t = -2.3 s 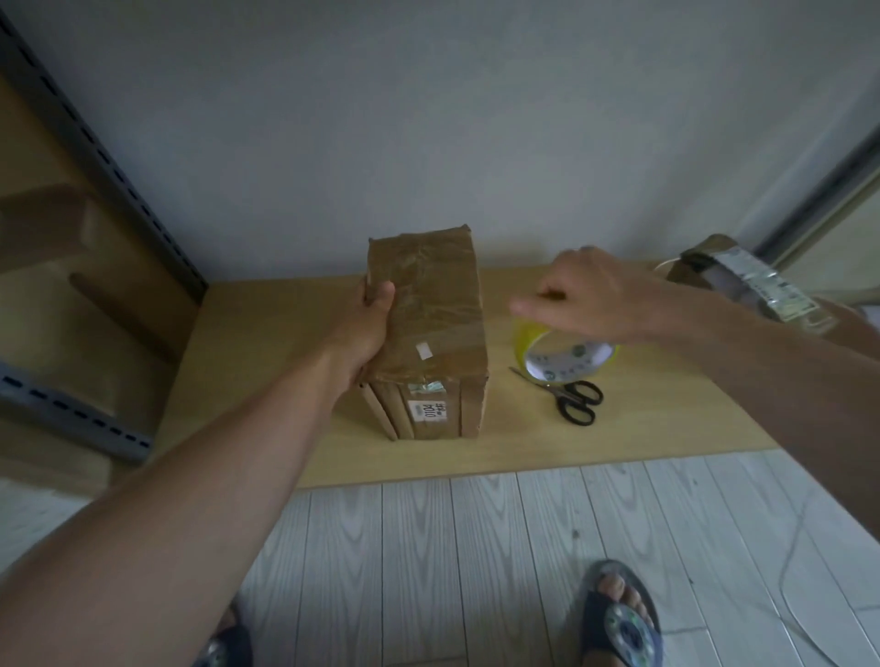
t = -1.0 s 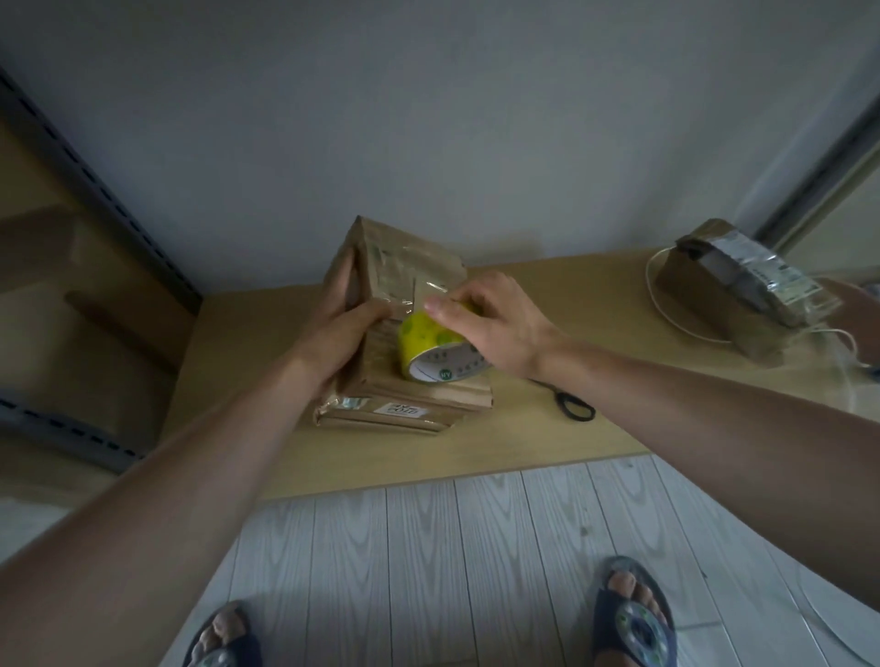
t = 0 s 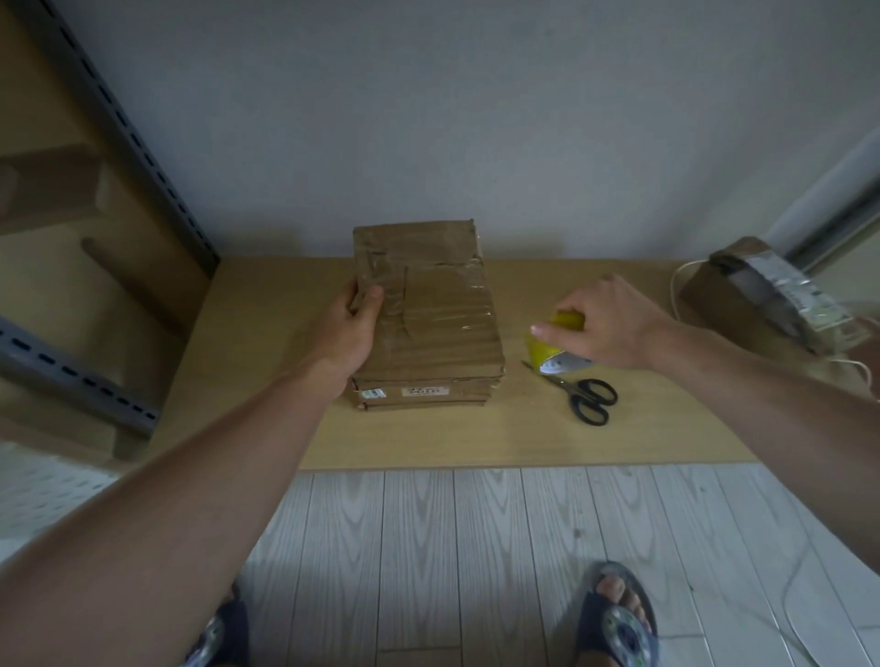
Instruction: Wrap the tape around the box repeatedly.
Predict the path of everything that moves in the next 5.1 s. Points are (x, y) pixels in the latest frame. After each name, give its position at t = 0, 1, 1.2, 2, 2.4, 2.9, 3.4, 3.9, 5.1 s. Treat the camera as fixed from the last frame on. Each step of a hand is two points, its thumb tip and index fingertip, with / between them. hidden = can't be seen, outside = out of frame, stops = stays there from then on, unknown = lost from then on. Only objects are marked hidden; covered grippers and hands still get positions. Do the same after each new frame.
brown cardboard box: (426, 314) (425, 314) (426, 315) (431, 311) (434, 309) (461, 297) (433, 303) (421, 304) (436, 293)
yellow roll of packing tape: (561, 344) (553, 352) (560, 322) (534, 369) (546, 372) (560, 306) (499, 303) (545, 335) (513, 313)
left hand: (376, 285)/(370, 279) (374, 284)/(368, 278) (372, 284)/(360, 274) (414, 290)/(397, 228) (535, 326)/(459, 264) (459, 271)/(433, 235) (437, 245)/(401, 243) (417, 245)/(390, 246) (426, 266)/(394, 217)
right hand: (528, 324)/(584, 341) (526, 337)/(573, 354) (537, 310)/(589, 325) (509, 342)/(555, 364) (533, 340)/(552, 367) (537, 243)/(586, 286) (460, 248)/(524, 282) (516, 301)/(567, 320) (488, 260)/(526, 312)

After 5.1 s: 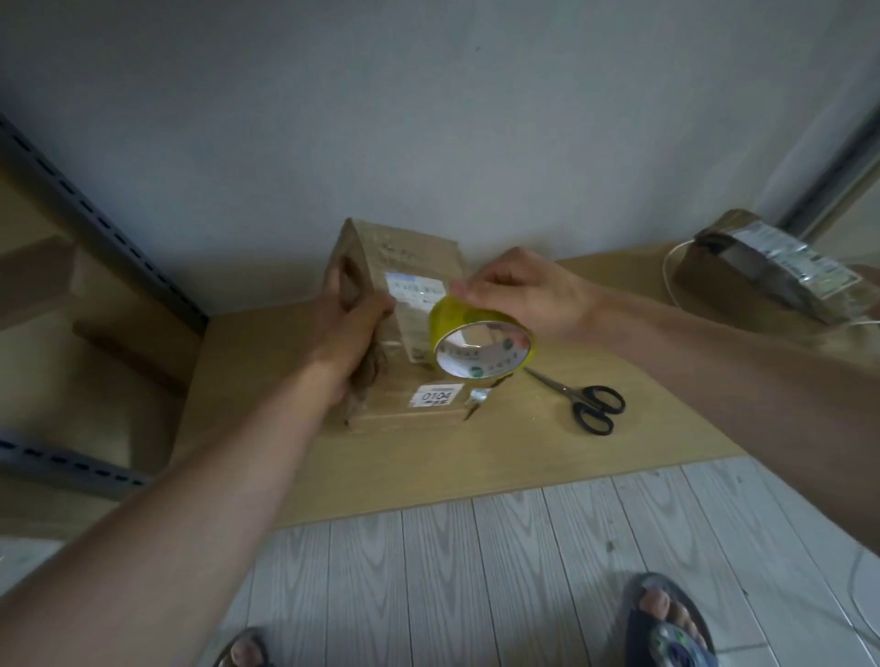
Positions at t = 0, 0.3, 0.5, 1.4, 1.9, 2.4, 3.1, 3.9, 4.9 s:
brown cardboard box: (410, 325) (409, 333) (410, 333) (419, 332) (421, 332) (423, 323) (424, 330) (401, 333) (384, 326)
yellow roll of packing tape: (480, 338) (410, 372) (416, 362) (539, 338) (530, 349) (536, 350) (449, 329) (521, 341) (464, 366)
left hand: (394, 300)/(358, 255) (369, 309)/(369, 290) (367, 305)/(374, 301) (357, 311)/(367, 313) (358, 312)/(359, 306) (501, 394)/(493, 303) (425, 362)/(393, 308) (392, 379)/(366, 335) (303, 305)/(300, 317)
right hand: (445, 287)/(492, 335) (380, 347)/(422, 389) (374, 342)/(404, 373) (503, 346)/(557, 339) (501, 352)/(549, 349) (505, 344)/(550, 349) (429, 272)/(489, 320) (483, 322)/(540, 331) (441, 325)/(495, 350)

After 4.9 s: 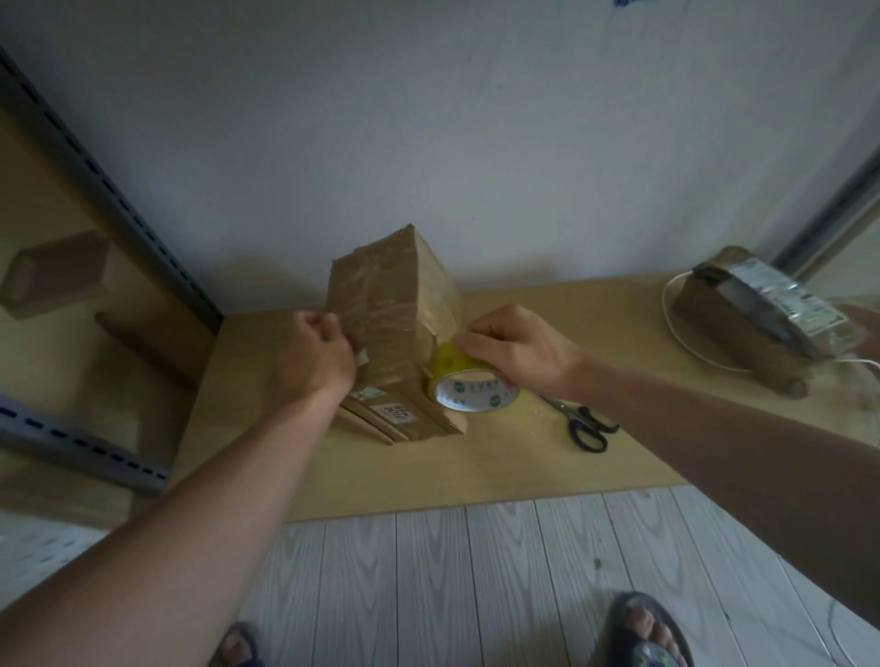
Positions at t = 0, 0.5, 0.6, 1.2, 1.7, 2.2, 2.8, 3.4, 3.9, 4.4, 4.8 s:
brown cardboard box: (395, 334) (387, 359) (387, 363) (405, 358) (406, 357) (413, 361) (417, 351) (455, 344) (459, 341) (473, 341) (495, 342)
yellow roll of packing tape: (472, 377) (393, 402) (384, 406) (518, 364) (526, 382) (517, 399) (536, 374) (512, 356) (586, 343) (587, 362) (618, 352)
left hand: (321, 310)/(316, 321) (362, 321)/(368, 340) (372, 326)/(362, 331) (375, 320)/(365, 322) (380, 317)/(363, 326) (436, 334)/(376, 272) (457, 315)/(394, 278) (499, 318)/(424, 267) (494, 301)/(417, 269) (512, 328)/(480, 243) (473, 378)/(571, 305)
right hand: (453, 337)/(501, 364) (346, 386)/(404, 396) (342, 387)/(395, 402) (477, 355)/(533, 352) (495, 380)/(543, 381) (493, 389)/(536, 403) (496, 315)/(551, 347) (469, 313)/(536, 327) (545, 334)/(607, 333) (546, 343)/(604, 343) (570, 324)/(624, 330)

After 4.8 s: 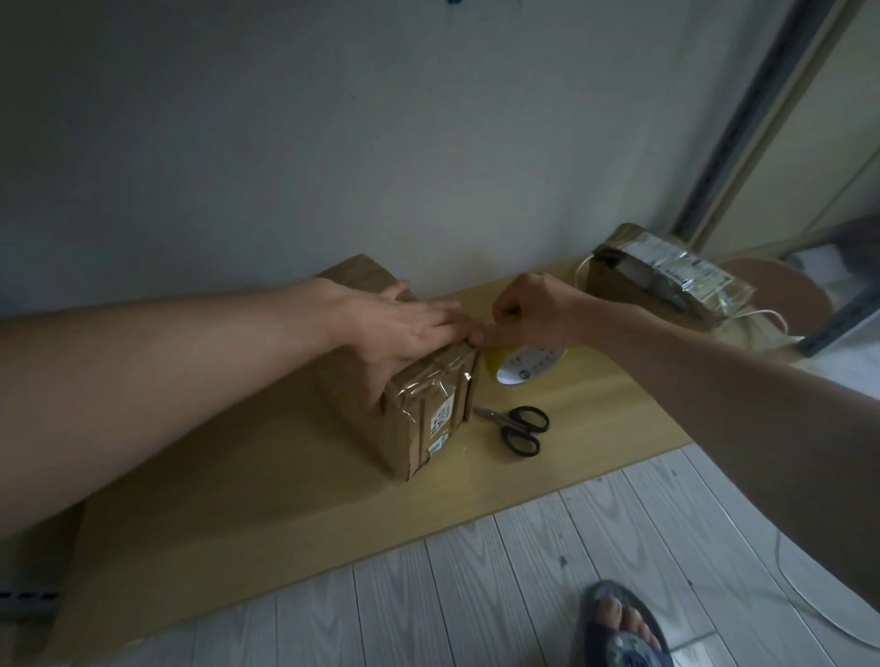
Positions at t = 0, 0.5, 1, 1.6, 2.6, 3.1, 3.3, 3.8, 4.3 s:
brown cardboard box: (399, 369) (407, 338) (344, 415) (338, 417) (343, 415) (341, 415) (344, 414) (350, 421) (369, 399)
yellow roll of packing tape: (524, 355) (425, 170) (253, 315) (459, 263) (468, 261) (476, 303) (468, 338) (470, 347) (403, 289)
left hand: (378, 413)/(472, 314) (404, 382)/(374, 252) (323, 470)/(239, 341) (312, 476)/(254, 335) (309, 477)/(256, 337) (308, 477)/(250, 331) (311, 486)/(256, 335) (442, 438)/(466, 274) (347, 442)/(321, 286)
right hand: (473, 335)/(525, 332) (368, 79)/(415, 144) (194, 273)/(279, 298) (400, 235)/(466, 230) (426, 235)/(479, 241) (438, 283)/(486, 292) (430, 311)/(480, 322) (437, 323)/(466, 334) (387, 234)/(442, 283)

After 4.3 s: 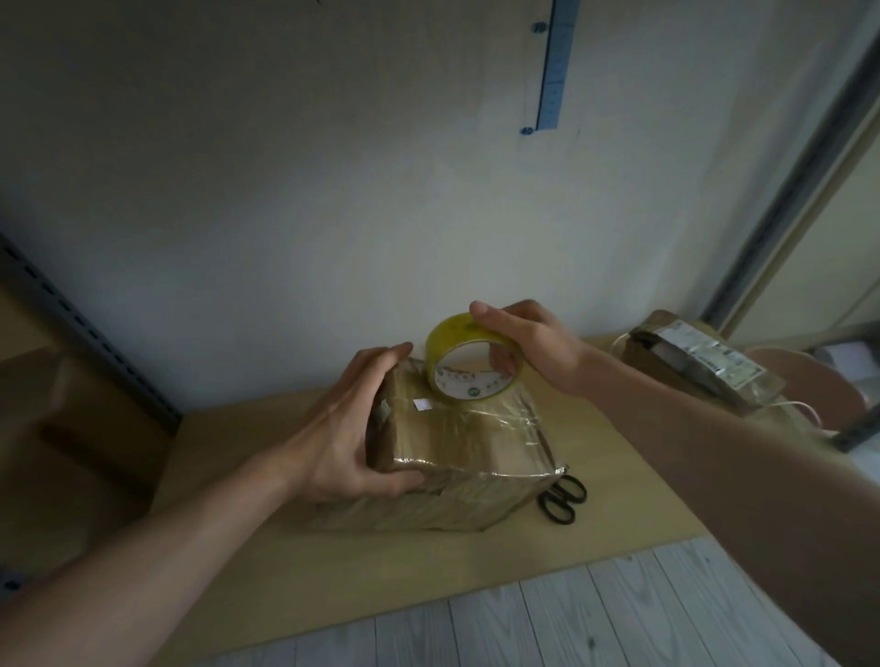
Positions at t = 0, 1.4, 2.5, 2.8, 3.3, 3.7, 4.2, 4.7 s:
brown cardboard box: (440, 451) (380, 466) (400, 418) (369, 433) (343, 436) (330, 435) (368, 421) (357, 445)
yellow roll of packing tape: (474, 358) (489, 409) (461, 334) (517, 356) (477, 380) (437, 407) (450, 361) (363, 359)
left hand: (420, 488)/(405, 349) (381, 527)/(393, 355) (369, 478)/(346, 339) (332, 487)/(313, 356) (307, 497)/(286, 369) (313, 454)/(309, 337) (390, 445)/(401, 322) (304, 500)/(290, 366)
right hand: (465, 312)/(508, 355) (458, 380)/(499, 400) (432, 288)/(488, 307) (479, 323)/(523, 338) (448, 349)/(489, 365) (407, 371)/(450, 387) (426, 312)/(463, 343) (343, 315)/(401, 345)

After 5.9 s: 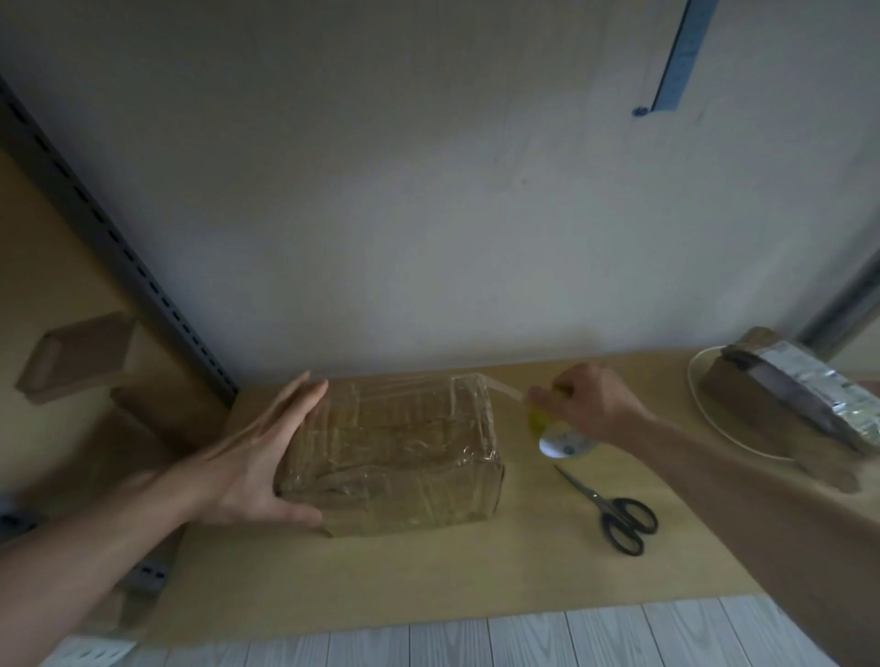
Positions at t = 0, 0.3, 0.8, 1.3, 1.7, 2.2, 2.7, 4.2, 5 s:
brown cardboard box: (393, 451) (411, 457) (480, 421) (474, 424) (434, 417) (432, 421) (422, 421) (392, 424) (432, 424)
yellow roll of packing tape: (562, 428) (545, 449) (608, 333) (468, 278) (487, 324) (515, 363) (548, 354) (526, 398) (504, 362)
left hand: (328, 517)/(323, 375) (478, 510)/(482, 349) (519, 466)/(482, 295) (498, 475)/(441, 316) (433, 456)/(386, 316) (419, 462)/(395, 324) (399, 457)/(398, 335) (393, 461)/(402, 321) (386, 468)/(379, 342)
right hand: (533, 387)/(575, 410) (518, 405)/(557, 431) (571, 272)/(639, 305) (394, 226)/(453, 225) (436, 278)/(490, 293) (503, 316)/(544, 346) (521, 319)/(571, 350) (503, 367)/(549, 382) (481, 308)/(535, 344)

